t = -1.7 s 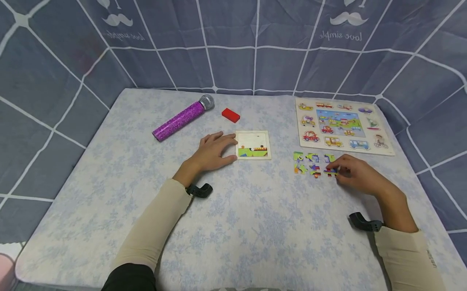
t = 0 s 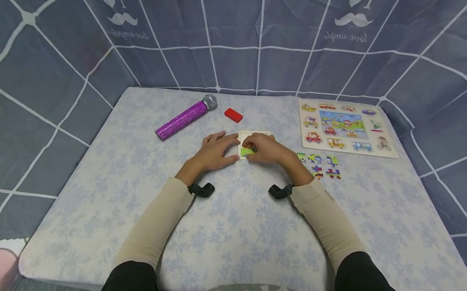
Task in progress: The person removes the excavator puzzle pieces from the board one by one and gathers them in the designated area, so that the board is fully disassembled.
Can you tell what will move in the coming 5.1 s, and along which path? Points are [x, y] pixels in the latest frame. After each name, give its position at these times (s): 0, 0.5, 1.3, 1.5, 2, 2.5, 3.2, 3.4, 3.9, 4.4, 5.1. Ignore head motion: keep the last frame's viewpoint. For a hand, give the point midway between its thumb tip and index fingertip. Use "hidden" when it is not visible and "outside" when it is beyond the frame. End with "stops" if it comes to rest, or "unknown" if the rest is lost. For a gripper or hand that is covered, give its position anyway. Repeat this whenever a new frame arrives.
green and blue corner puzzle piece: [247, 152] [246, 152] [246, 152] [246, 152] [247, 148] [292, 168] [302, 183] stops
right hand: [243, 153] [243, 153] [246, 147] [245, 148] [247, 143] [294, 166] [304, 185] [304, 185] [303, 175] [256, 149] [254, 154]

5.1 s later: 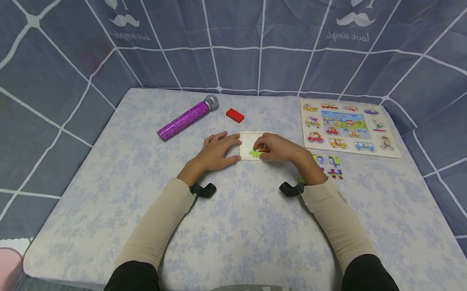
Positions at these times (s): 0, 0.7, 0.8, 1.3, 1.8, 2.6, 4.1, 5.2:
green edge puzzle piece with side tabs: [256, 153] [256, 152] [256, 151] [292, 148] [320, 186] stops
right hand: [255, 154] [256, 151] [257, 151] [295, 147] [323, 188] [324, 189] [327, 190] [262, 153]

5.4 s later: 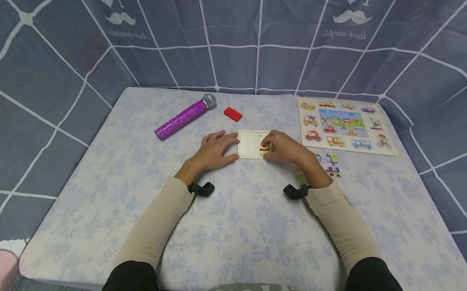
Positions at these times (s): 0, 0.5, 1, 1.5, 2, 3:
green and orange corner puzzle piece: [264, 150] [265, 150] [265, 150] [264, 151] [266, 149] [335, 185]
right hand: [261, 153] [261, 152] [262, 152] [260, 153] [262, 149] [332, 190]

